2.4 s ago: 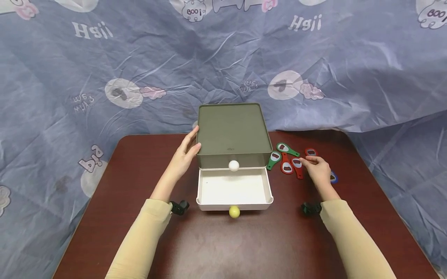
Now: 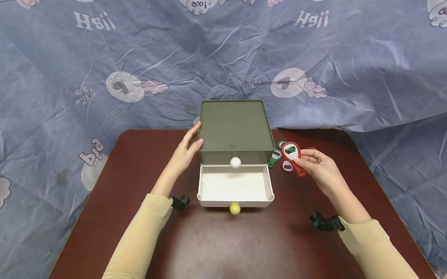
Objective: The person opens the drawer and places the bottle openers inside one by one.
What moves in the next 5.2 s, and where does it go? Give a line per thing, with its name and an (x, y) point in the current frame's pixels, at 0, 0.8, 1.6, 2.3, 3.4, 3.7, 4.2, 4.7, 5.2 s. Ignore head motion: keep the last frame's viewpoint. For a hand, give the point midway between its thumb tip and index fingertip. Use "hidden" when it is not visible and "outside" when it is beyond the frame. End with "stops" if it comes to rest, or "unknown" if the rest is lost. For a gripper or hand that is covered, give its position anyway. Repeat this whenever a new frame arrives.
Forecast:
red bottle opener: (294, 157) (250, 183) (238, 195) stops
right hand: (300, 157) (257, 182) (246, 194) (265, 175) (298, 160) (296, 161) (295, 162) (293, 163) (290, 165)

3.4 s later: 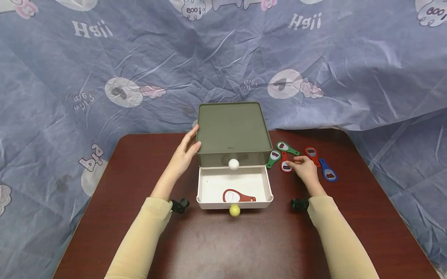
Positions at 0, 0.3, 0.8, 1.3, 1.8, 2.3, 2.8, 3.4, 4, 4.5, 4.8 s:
red bottle opener: (285, 163) (285, 163) (285, 162) (285, 163) (283, 165) (285, 162) (285, 156) (260, 178) (243, 191) stops
right hand: (296, 160) (294, 161) (293, 163) (291, 163) (288, 165) (292, 162) (292, 157) (267, 177) (250, 190) stops

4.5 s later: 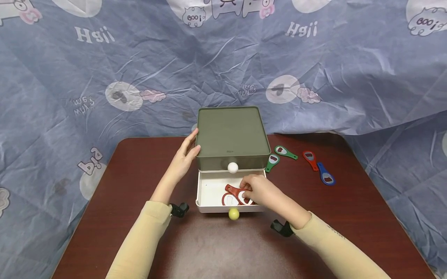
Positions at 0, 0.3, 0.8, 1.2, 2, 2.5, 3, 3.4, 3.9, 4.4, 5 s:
green bottle opener: (272, 162) (272, 162) (272, 162) (272, 162) (272, 162) (272, 162) (272, 162) (273, 160) (275, 162) (277, 163) (283, 160)
right hand: (249, 194) (247, 195) (253, 186) (274, 169) (286, 152) (284, 157) (282, 158) (280, 161) (284, 165) (282, 167) (288, 168)

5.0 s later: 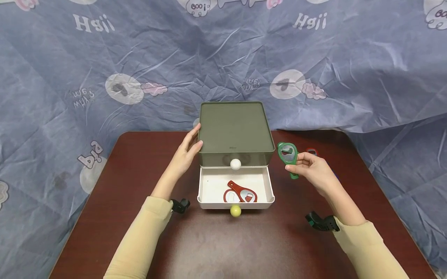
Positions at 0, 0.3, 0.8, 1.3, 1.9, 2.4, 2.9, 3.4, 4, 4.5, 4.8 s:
white drawer with yellow knob: (235, 190) (235, 190) (235, 190) (235, 190) (235, 190) (235, 190) (235, 190) (235, 190) (236, 190) (235, 182) (234, 175)
green bottle opener: (289, 158) (284, 165) (247, 184) (232, 190) stops
right hand: (292, 166) (288, 175) (257, 190) (237, 196) (234, 194) (238, 190) (239, 214) (238, 226) (238, 213) (239, 195) (238, 184)

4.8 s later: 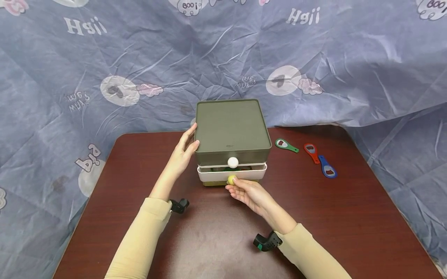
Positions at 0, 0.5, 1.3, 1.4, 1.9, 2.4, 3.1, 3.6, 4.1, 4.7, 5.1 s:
yellow-green drawer with dark knob: (231, 184) (231, 184) (231, 184) (231, 184) (232, 180) (231, 187) (232, 195) stops
right hand: (236, 182) (236, 176) (236, 190) (236, 188) (235, 185) (235, 198) (237, 215) (235, 221) (243, 218) (304, 159) (327, 156)

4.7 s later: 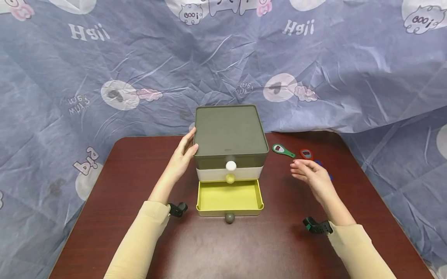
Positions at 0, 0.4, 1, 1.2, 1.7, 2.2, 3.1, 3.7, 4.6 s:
blue bottle opener: (319, 164) (319, 164) (322, 171) (322, 171) (322, 172) (312, 173) (247, 196) (235, 205) (236, 205)
right hand: (300, 163) (323, 160) (330, 172) (330, 174) (330, 175) (319, 172) (254, 192) (240, 202) (249, 189)

